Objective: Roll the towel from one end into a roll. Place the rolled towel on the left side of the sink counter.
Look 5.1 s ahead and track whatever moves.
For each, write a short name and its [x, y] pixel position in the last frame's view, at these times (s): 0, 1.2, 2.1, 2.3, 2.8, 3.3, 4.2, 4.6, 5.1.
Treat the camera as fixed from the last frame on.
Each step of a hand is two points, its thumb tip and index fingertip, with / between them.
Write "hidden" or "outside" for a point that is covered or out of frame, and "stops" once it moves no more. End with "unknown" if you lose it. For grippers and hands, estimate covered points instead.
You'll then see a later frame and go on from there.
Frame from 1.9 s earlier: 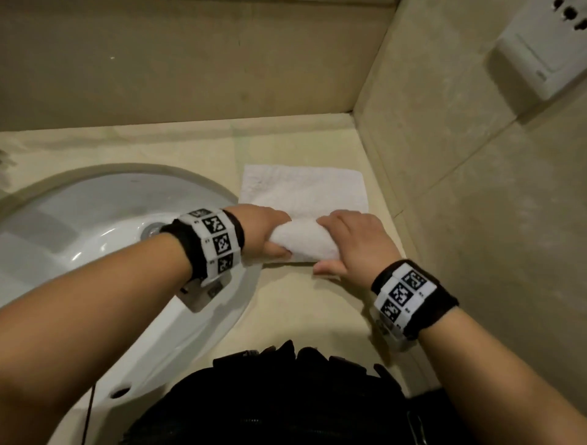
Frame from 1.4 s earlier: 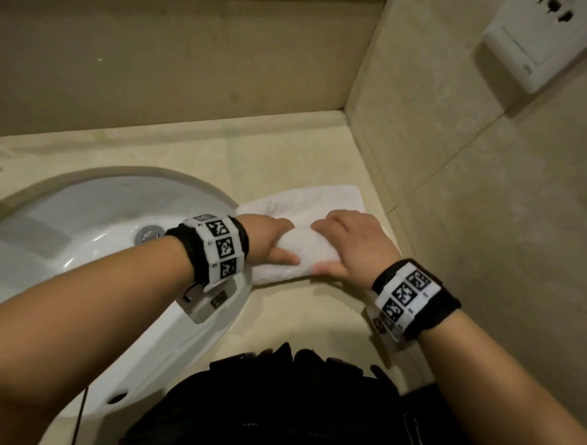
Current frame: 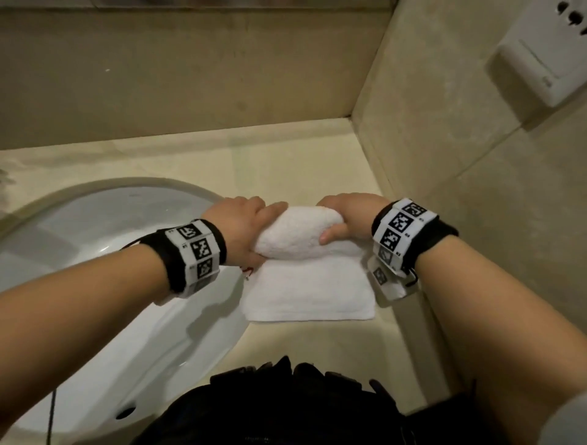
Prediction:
white hand towel with red logo: [305, 246] [299, 226] [306, 250] [257, 271] outside outside outside stops
left hand: [265, 262]/[284, 204] [260, 254]/[286, 189] [253, 266]/[279, 216] [196, 302]/[219, 240] outside outside outside outside unknown
right hand: [316, 243]/[317, 217] [321, 241]/[317, 202] [339, 272]/[331, 233] [299, 290]/[287, 246] outside outside outside outside unknown

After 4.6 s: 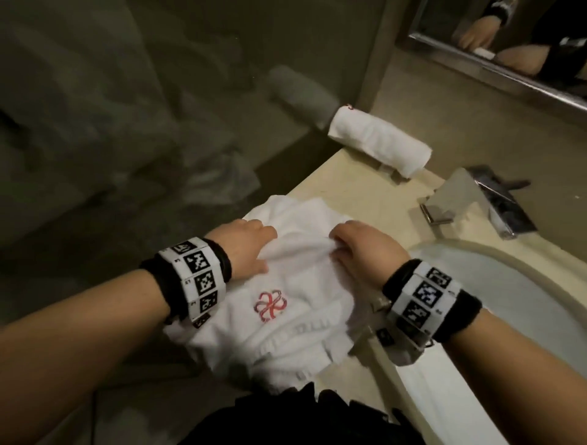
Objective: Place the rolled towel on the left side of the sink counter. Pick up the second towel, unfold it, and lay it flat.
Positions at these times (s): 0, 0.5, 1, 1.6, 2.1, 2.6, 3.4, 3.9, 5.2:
white hand towel with red flower logo: [284, 294] [298, 272] [508, 262] outside outside outside outside [557, 419] outside
left hand: [272, 267]/[273, 236] [336, 190]/[330, 186] outside/[561, 411] outside outside outside outside outside outside
right hand: [334, 245]/[328, 239] [304, 234]/[312, 197] unknown

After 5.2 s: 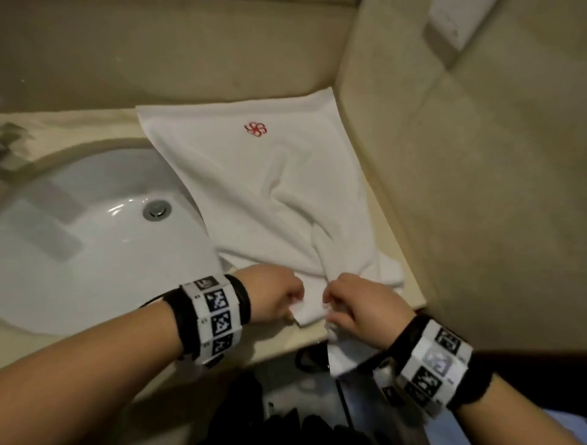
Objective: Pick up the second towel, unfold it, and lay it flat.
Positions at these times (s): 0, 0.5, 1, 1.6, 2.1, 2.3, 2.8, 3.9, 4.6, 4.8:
white hand towel with red flower logo: [289, 202] [296, 209] [289, 213] [309, 221] [297, 278] [291, 279] [281, 260] [278, 260] [262, 232] [259, 223]
left hand: [296, 311]/[300, 292] [231, 227]/[241, 222] [289, 323]/[287, 297] [301, 243]/[303, 230] [244, 381]/[230, 393] [207, 338]/[203, 314] [190, 379]/[195, 362] [185, 379]/[183, 371] [157, 172]/[151, 177] [152, 170]/[151, 172]
right hand: [328, 315]/[324, 302] [436, 249]/[434, 236] [318, 302]/[306, 274] [377, 260]/[400, 261] [369, 375]/[383, 360] [362, 335]/[374, 344] [397, 284]/[393, 274] [405, 289]/[409, 291] [341, 166]/[344, 165] [339, 161]/[341, 165]

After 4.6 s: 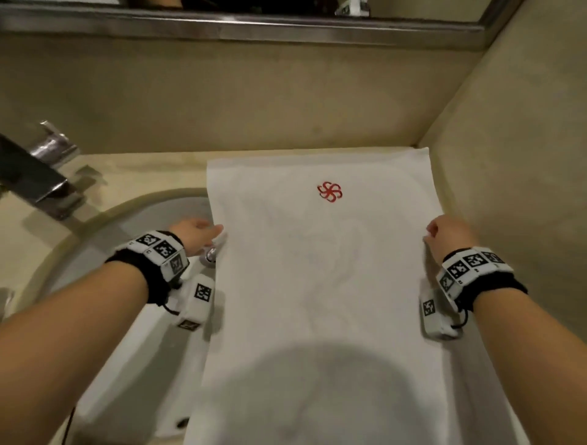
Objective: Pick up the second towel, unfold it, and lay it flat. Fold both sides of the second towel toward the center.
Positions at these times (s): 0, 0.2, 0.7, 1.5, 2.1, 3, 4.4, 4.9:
white hand towel with red flower logo: [327, 307] [326, 297] [321, 294] [347, 369] [335, 392] [313, 366] [413, 364] [375, 307]
left hand: [222, 228]/[213, 227] [216, 222]/[215, 227] [206, 212]/[206, 220] outside/[239, 444] outside/[233, 438] [254, 419]/[249, 406] [437, 322]/[440, 318] [352, 264]/[367, 254]
right hand: [428, 235]/[431, 232] [426, 227]/[427, 231] [420, 217]/[423, 219] [495, 429]/[493, 419] outside outside outside [403, 308]/[400, 299]

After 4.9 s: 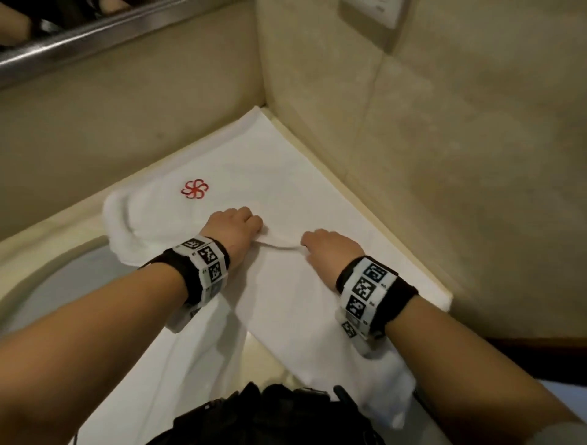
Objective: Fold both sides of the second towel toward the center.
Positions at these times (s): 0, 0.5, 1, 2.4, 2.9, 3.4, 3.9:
white hand towel with red flower logo: [289, 261] [275, 230] [248, 223] [271, 223] [271, 225] [277, 232] [285, 240]
left hand: [252, 237]/[263, 221] [106, 223]/[129, 207] [63, 115]/[90, 109] [166, 164]/[165, 166] [185, 179]/[177, 179] [198, 188]/[187, 190] [223, 212]/[218, 213]
right hand: [307, 249]/[306, 243] [197, 216]/[198, 213] [217, 128]/[226, 142] [266, 129]/[279, 132] [270, 138]/[284, 138] [290, 161]/[300, 164] [322, 194]/[308, 196]

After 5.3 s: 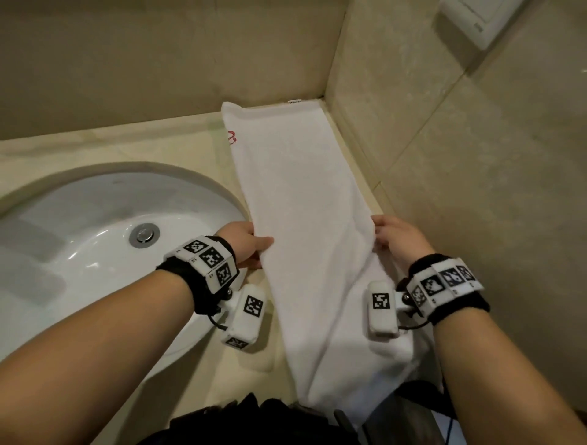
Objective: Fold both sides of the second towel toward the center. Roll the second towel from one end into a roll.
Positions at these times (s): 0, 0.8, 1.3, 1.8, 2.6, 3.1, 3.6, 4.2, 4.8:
white hand towel with red flower logo: [316, 252] [302, 269] [306, 280] [311, 291] [306, 259] [304, 254] [310, 285] [327, 311] [328, 298]
left hand: [272, 239]/[271, 239] [249, 277]/[244, 279] [260, 301]/[254, 307] [260, 332]/[252, 336] [251, 246]/[240, 252] [252, 239]/[242, 249] [256, 390]/[256, 395] outside/[291, 407] outside
right hand: [376, 234]/[361, 226] [373, 291]/[356, 273] [394, 306]/[398, 322] [390, 335]/[402, 346] [356, 226]/[367, 238] [361, 249]/[373, 252] [399, 370]/[401, 363] [405, 372]/[414, 378] [409, 367]/[415, 335]

